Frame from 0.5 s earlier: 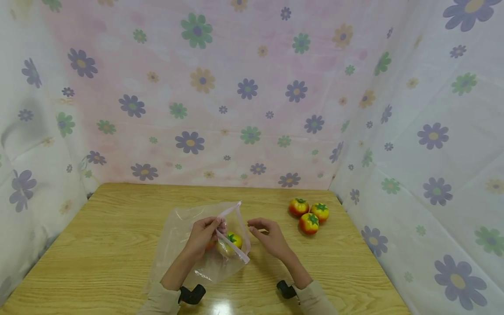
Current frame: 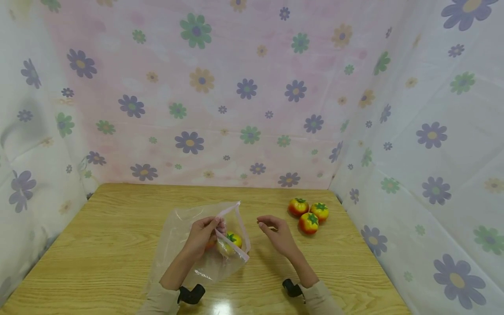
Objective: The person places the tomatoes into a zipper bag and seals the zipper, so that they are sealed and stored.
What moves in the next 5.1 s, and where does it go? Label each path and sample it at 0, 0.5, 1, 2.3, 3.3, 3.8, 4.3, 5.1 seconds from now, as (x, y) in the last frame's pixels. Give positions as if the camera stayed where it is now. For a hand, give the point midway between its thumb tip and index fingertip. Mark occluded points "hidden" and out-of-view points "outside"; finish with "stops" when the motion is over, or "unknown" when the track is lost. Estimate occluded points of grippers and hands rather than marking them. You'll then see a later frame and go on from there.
red and yellow tomato: (308, 223) (308, 223) (308, 223) (305, 224) (299, 227) (295, 230) (289, 234) (269, 237)
right hand: (262, 222) (273, 218) (291, 211) (310, 221) (304, 226) (300, 230) (292, 232) (272, 235)

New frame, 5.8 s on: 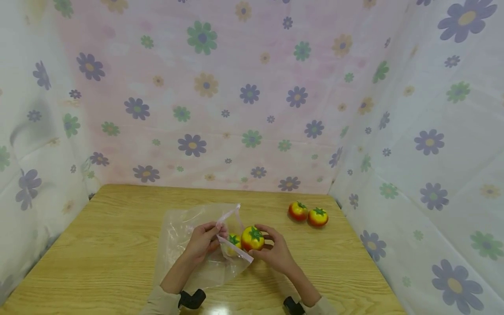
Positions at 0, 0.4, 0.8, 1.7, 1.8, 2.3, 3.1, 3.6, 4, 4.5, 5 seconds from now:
red and yellow tomato: (253, 239) (253, 239) (245, 243) (239, 239) (237, 239) (236, 240) (229, 245) stops
right hand: (257, 239) (256, 239) (250, 243) (241, 241) (241, 240) (241, 241) (231, 240) (241, 238) (258, 229) (275, 223) (300, 214)

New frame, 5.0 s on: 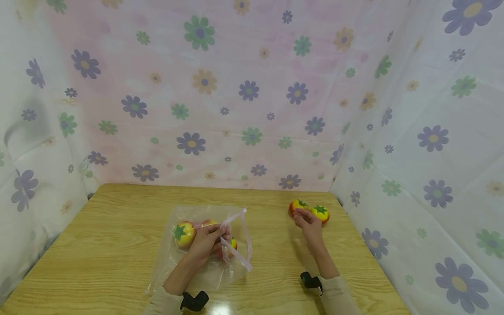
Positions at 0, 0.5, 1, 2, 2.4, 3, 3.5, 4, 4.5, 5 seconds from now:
red and yellow tomato: (320, 214) (320, 214) (318, 215) (319, 217) (319, 216) (319, 217) (319, 220) (321, 213) (294, 218) (264, 236)
right hand: (301, 213) (324, 209) (329, 214) (326, 214) (327, 214) (327, 216) (327, 218) (329, 212) (300, 217) (270, 234)

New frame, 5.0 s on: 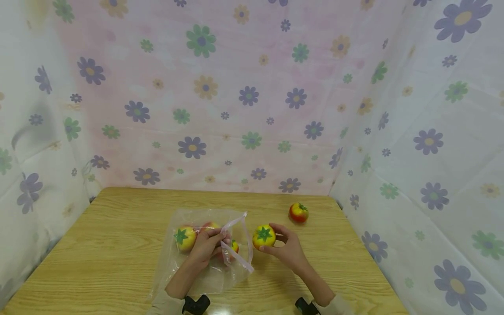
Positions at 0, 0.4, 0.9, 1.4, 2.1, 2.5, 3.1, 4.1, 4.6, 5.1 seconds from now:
red and yellow tomato: (264, 237) (255, 252) (251, 252) (247, 250) (244, 249) (243, 253) (240, 255) (233, 256) (230, 259) (234, 254)
right hand: (269, 236) (259, 252) (255, 253) (251, 251) (248, 248) (250, 250) (248, 250) (242, 249) (239, 252) (247, 250)

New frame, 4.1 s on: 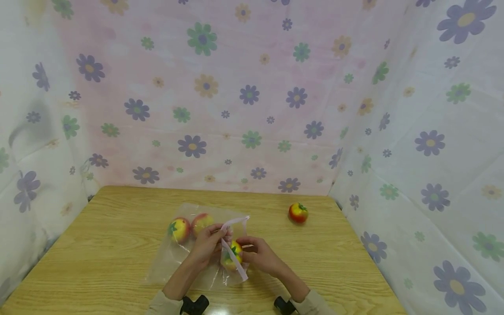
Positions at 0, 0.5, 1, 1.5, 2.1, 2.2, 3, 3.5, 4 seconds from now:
right hand: (241, 248) (239, 252) (247, 250) (261, 240) (287, 224) (291, 222) (311, 217) stops

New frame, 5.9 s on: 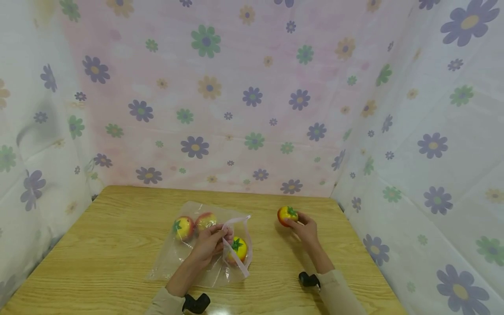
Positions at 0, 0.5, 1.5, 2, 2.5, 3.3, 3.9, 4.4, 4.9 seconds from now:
red and yellow tomato: (287, 216) (275, 224) (255, 250) (244, 252) (241, 255) (236, 256) (228, 257) stops
right hand: (295, 217) (283, 223) (260, 248) (248, 251) (245, 255) (243, 256) (235, 252) stops

